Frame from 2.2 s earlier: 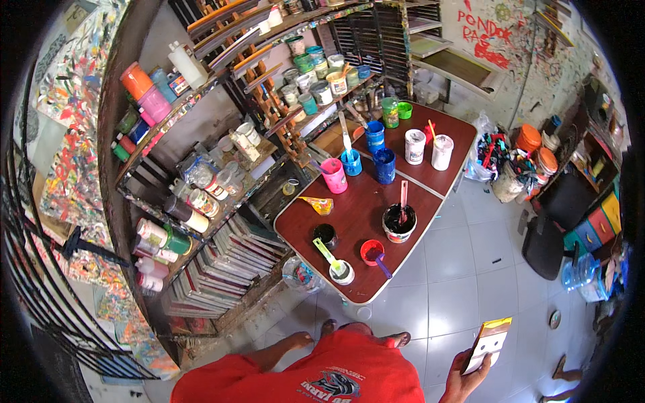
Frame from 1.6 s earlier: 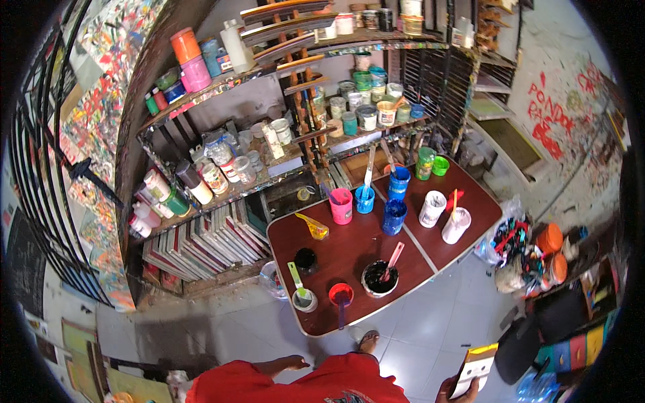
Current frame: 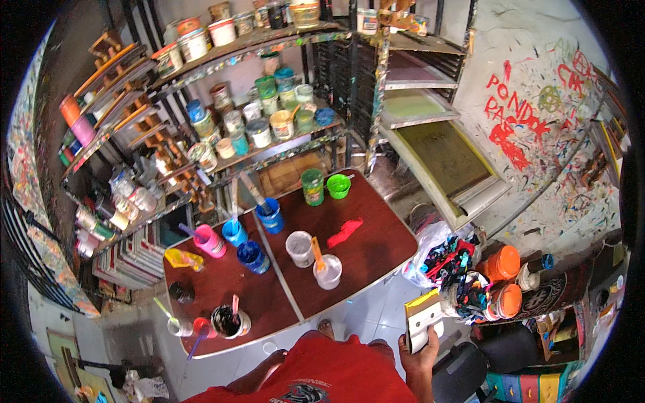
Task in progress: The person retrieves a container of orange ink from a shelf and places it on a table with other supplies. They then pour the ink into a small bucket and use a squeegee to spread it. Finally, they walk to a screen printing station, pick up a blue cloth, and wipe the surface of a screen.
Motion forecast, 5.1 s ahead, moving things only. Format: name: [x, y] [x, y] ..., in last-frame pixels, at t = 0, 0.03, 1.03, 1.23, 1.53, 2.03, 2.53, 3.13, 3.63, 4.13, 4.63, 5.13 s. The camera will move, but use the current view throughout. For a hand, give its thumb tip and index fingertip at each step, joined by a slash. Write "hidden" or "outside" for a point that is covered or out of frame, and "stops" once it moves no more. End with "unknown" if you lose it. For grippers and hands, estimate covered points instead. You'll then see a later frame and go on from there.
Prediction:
metal squeegee with yellow blade: [423, 319] [422, 316] [428, 243] [428, 238] [434, 232] [416, 227] [388, 220] [384, 207] [381, 202] [369, 202] [375, 205] [366, 194]
left hand: [292, 357]/[289, 360] [292, 356]/[289, 358] [338, 349]/[333, 352] [338, 352]/[332, 355] [343, 342]/[339, 345] [353, 295]/[350, 292] [321, 270]/[317, 265] [304, 294]/[299, 290] [299, 272]/[293, 269] [205, 91]/[195, 95] [181, 69]/[165, 72] [173, 66]/[151, 70]
right hand: [432, 327]/[425, 323] [431, 323]/[424, 319] [440, 244]/[430, 242] [437, 243]/[430, 243] [437, 249]/[435, 239] [425, 231]/[418, 233] [400, 218]/[390, 219] [396, 205]/[387, 205] [393, 199]/[386, 201] [380, 203]/[372, 203] [371, 232]/[382, 223] [368, 218]/[368, 217]

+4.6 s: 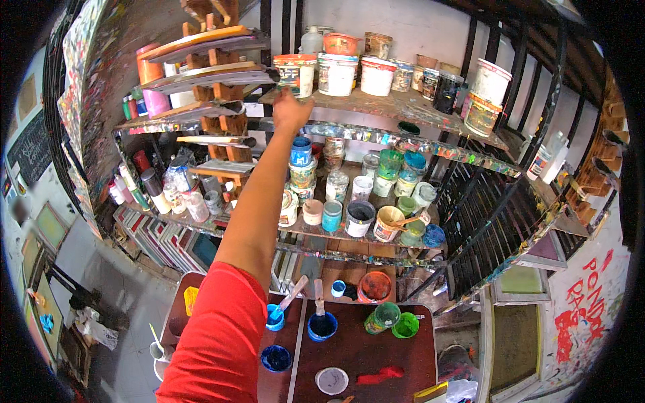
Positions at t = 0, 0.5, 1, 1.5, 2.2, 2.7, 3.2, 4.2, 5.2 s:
metal squeegee with yellow blade: [431, 394] [430, 370] [415, 365] [421, 370] [423, 390] outside outside outside [468, 392]
open tub of red-orange ink: [295, 75] [298, 74] [292, 75] [294, 67] [380, 130] [412, 273] outside [403, 370] [397, 367]
left hand: [311, 99]/[287, 89] [300, 86]/[271, 75] [303, 84]/[276, 71] [303, 80]/[269, 64] [378, 170]/[331, 113] [404, 313]/[360, 250] outside/[401, 401] [400, 385]/[383, 364] outside
right hand: outside [416, 399]/[416, 393] [410, 388]/[420, 383] [417, 391]/[415, 386] outside/[417, 399] outside outside outside outside/[462, 396]

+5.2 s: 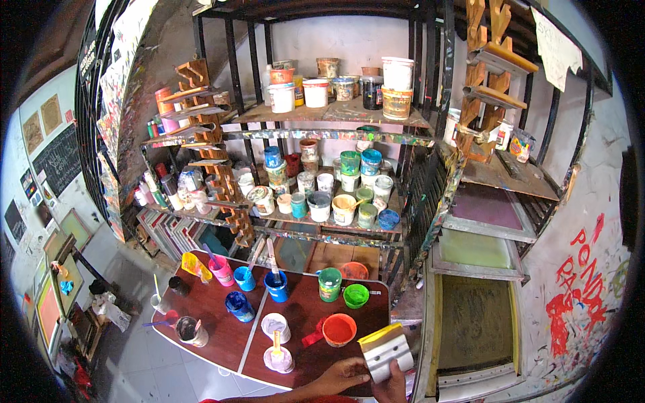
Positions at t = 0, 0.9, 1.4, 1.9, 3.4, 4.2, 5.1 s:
metal squeegee with yellow blade: [386, 352] [269, 297] [213, 302] [193, 306] [183, 334] [156, 358] outside
white lidded tub with pink rim: [398, 74] [398, 74] [398, 74] [400, 72] [404, 72] [332, 185] [238, 343]
paint-stained tub of orange ink: [396, 104] [396, 104] [396, 104] [399, 104] [399, 111] [319, 243] hidden
left hand: [366, 378]/[372, 366] [268, 321]/[269, 313] [218, 328]/[223, 329] [201, 332]/[197, 332] [196, 355]/[195, 350] [163, 378]/[165, 371] outside
right hand: [384, 364]/[380, 355] [384, 147]/[398, 142] [388, 107]/[419, 97] [391, 105]/[423, 96] [397, 112]/[415, 100] [327, 252]/[351, 228] [244, 374]/[251, 356]

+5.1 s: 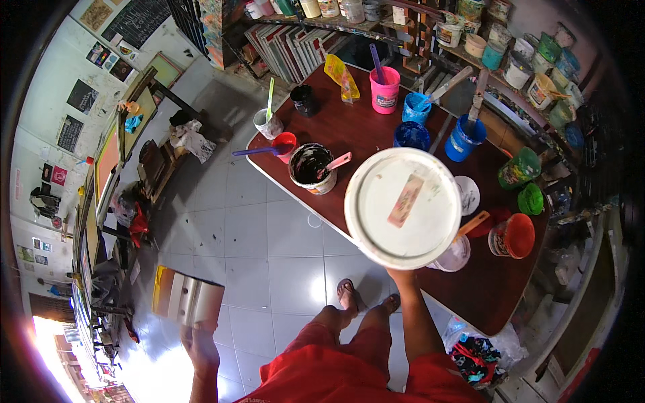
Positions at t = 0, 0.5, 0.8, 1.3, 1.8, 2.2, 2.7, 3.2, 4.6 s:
metal squeegee with yellow blade: [187, 298] [215, 298] [218, 302] [221, 302] [219, 302] [212, 308] [220, 314] [219, 314] [203, 308]
white lidded tub with pink rim: [403, 208] [375, 202] [376, 199] [381, 210] [374, 201] [383, 205] [386, 203] [413, 196] [370, 111]
paint-stained tub of orange ink: hidden hidden [378, 236] [378, 230] [378, 223] stops
left hand: [195, 325]/[198, 317] [221, 320]/[224, 314] [223, 323]/[227, 318] [226, 326]/[232, 319] [225, 325]/[231, 319] [220, 329]/[227, 323] [228, 331]/[235, 331] [228, 331]/[234, 329] [212, 325]/[217, 321]
right hand: [374, 252]/[401, 230] [365, 240]/[401, 213] [370, 240]/[403, 213] [360, 269]/[409, 235] [363, 233]/[382, 163] [376, 224]/[381, 157] [397, 228]/[386, 155] [431, 186]/[437, 189] [387, 107]/[390, 109]

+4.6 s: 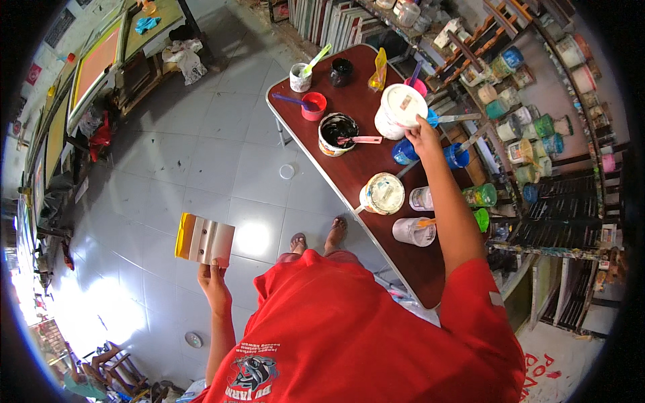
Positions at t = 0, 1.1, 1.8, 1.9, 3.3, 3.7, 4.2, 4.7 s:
metal squeegee with yellow blade: [205, 240] [215, 260] [207, 265] [207, 265] [209, 266] [209, 263] [210, 260] [213, 251]
white lidded tub with pink rim: [400, 110] [375, 121] stops
round paint-stained lid: [385, 192] [385, 192] [385, 193] [385, 193] [391, 197] [393, 202] stops
left hand: [213, 260]/[217, 256] [224, 277]/[226, 273] [216, 283]/[218, 276] [215, 283]/[218, 277] [216, 284]/[220, 279] [216, 281]/[220, 276] [215, 278]/[220, 275] [218, 269]/[223, 264]
right hand: [416, 115]/[415, 116] [386, 139]/[388, 138] [382, 179]/[376, 174] [382, 178]/[377, 174] [398, 184]/[395, 178] [404, 191]/[401, 186] [407, 195]/[404, 191] [412, 200]/[410, 195]

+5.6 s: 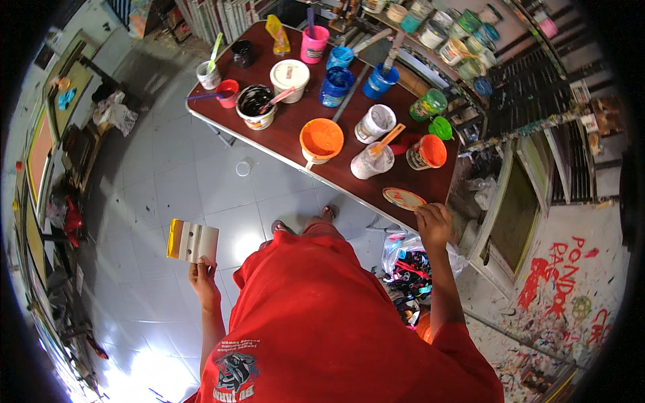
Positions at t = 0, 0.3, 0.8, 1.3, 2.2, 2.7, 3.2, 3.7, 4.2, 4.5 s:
metal squeegee with yellow blade: [192, 242] [203, 230] [242, 227] [266, 214] [316, 188] [357, 178] [366, 188] [360, 174] [355, 136] [322, 127]
paint-stained tub of orange ink: [321, 141] [321, 141] [321, 141] [321, 141] [321, 141] [321, 141] [321, 141] [322, 144] [319, 148] [300, 151]
left hand: [200, 260]/[203, 256] [210, 253]/[213, 246] [247, 251]/[251, 246] [269, 238]/[271, 230] [316, 213]/[317, 205] [350, 199]/[353, 198] [301, 174]/[295, 139] [317, 170]/[314, 135] [324, 172]/[310, 145] [321, 174]/[300, 142]
right hand: [420, 214]/[422, 211] [418, 207]/[421, 205] [405, 222]/[406, 208] [399, 225]/[406, 208] [373, 214]/[366, 203] [365, 193]/[358, 185] [370, 201]/[373, 193] [364, 182]/[369, 178] [355, 145]/[359, 136] [325, 142]/[332, 118]

